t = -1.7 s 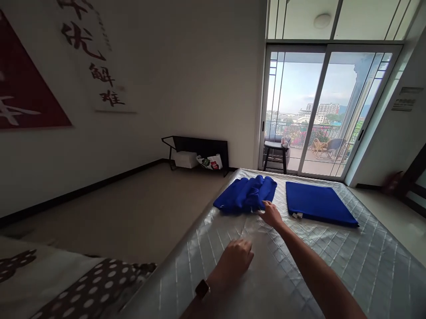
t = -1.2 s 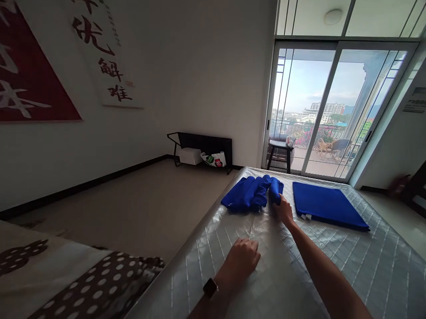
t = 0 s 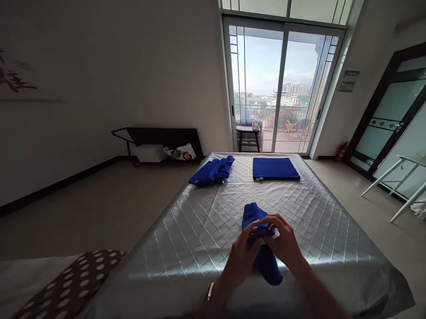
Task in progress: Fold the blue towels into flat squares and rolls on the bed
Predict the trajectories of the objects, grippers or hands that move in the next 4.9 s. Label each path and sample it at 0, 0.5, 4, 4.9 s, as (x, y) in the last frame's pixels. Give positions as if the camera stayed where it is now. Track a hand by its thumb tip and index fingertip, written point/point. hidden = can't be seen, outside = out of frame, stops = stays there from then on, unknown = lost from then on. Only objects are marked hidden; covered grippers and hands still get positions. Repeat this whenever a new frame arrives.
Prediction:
blue towel with white tag: (261, 242) (260, 238) (252, 184) (255, 226)
left hand: (258, 237)/(257, 221) (254, 233)/(251, 232) unknown
right hand: (265, 231)/(260, 224) (256, 250)/(257, 242) (334, 192)/(332, 194) (333, 241)/(335, 247)

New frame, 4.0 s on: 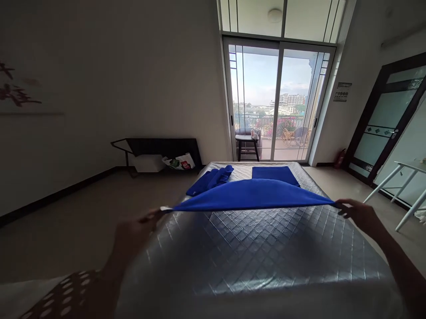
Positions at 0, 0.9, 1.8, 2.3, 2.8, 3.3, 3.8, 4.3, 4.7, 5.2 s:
blue towel with white tag: (252, 195) (255, 240) stops
right hand: (335, 202)/(334, 204) (338, 256)/(341, 262) (279, 211)/(280, 203) (304, 208)/(307, 202) (242, 216)/(244, 207) (302, 207)/(308, 201) (277, 208)/(279, 200) (277, 210)/(280, 202) (298, 207)/(303, 199) (259, 229)/(265, 216)

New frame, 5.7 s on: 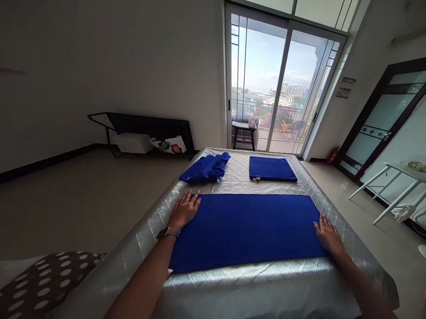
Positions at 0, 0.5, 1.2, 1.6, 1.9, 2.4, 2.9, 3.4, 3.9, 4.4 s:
left hand: (199, 199)/(197, 191) (191, 243)/(193, 226) unknown
right hand: (314, 226)/(317, 220) (245, 232)/(249, 216) (309, 229)/(312, 220) (267, 208)/(266, 199) (257, 200)/(259, 192) (299, 196)/(296, 195) (298, 191)/(297, 192) (262, 195)/(260, 189) (293, 196)/(297, 190) (279, 194)/(280, 187)

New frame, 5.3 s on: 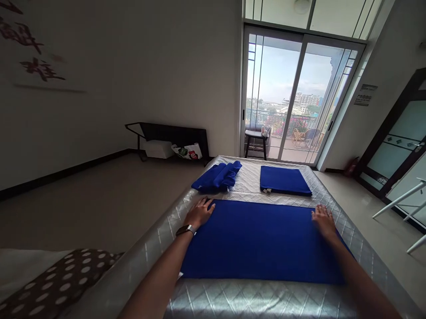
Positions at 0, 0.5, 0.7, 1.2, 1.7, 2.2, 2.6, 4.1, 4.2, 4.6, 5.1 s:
left hand: (214, 203)/(212, 198) (213, 203)/(213, 198) (213, 203)/(213, 198) (213, 203)/(213, 198) (213, 203)/(213, 197) (214, 203)/(213, 197) (213, 203)/(213, 197) (210, 236)/(214, 230) (232, 233)/(233, 229) (359, 284)/(353, 282) (344, 266)/(344, 269)
right hand: (311, 211)/(314, 205) (268, 211)/(271, 203) (295, 211)/(299, 204) (293, 210)/(296, 203) (282, 217)/(288, 208) (284, 226)/(291, 213) (284, 240)/(289, 226) (322, 210)/(319, 207) (322, 211)/(319, 207) (321, 210)/(319, 208) (319, 206)/(319, 208)

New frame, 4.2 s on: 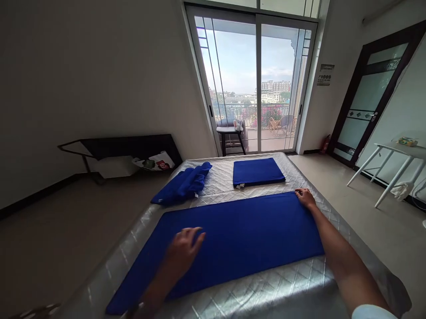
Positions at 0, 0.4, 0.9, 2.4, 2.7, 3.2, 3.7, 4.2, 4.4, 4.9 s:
blue towel with white tag: (236, 237) (236, 237) (228, 241) (202, 246) (197, 247) (174, 241) (200, 248) (221, 236) (242, 235) (234, 240)
left hand: (202, 241)/(205, 236) (330, 250)/(325, 250) (315, 239)/(316, 242) (123, 298)/(131, 296) (116, 299)/(127, 296) (64, 284)/(81, 269) (51, 250)/(89, 229) (93, 250)/(121, 229) (135, 270)/(160, 251) (174, 273)/(186, 267)
right hand: (296, 193)/(294, 190) (296, 192)/(295, 191) (292, 189)/(293, 191) (167, 213)/(162, 214) (164, 200)/(160, 199) (196, 169)/(193, 170) (251, 155)/(248, 155) (285, 168)/(280, 166) (306, 147)/(300, 147) (213, 200)/(209, 193)

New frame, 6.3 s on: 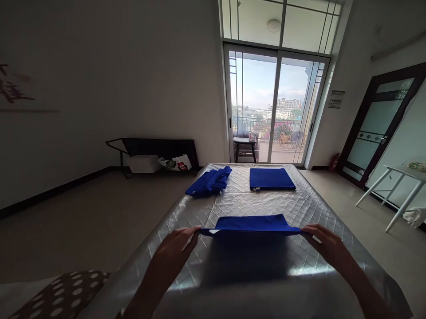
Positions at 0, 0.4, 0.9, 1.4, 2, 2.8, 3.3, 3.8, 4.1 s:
blue towel with white tag: (250, 225) (257, 238) (254, 197) (253, 225) (252, 233) stops
left hand: (196, 236)/(201, 227) (210, 189)/(210, 188) (210, 208)/(209, 205) (215, 249)/(215, 250) (223, 245)/(228, 243) (226, 242)/(219, 229) (243, 227)/(236, 217) (256, 214)/(252, 207) (230, 210)/(223, 205)
right hand: (304, 236)/(297, 231) (302, 189)/(297, 189) (295, 203)/(291, 202) (293, 248)/(286, 250) (280, 233)/(275, 234) (272, 227)/(275, 217) (269, 209)/(272, 202) stops

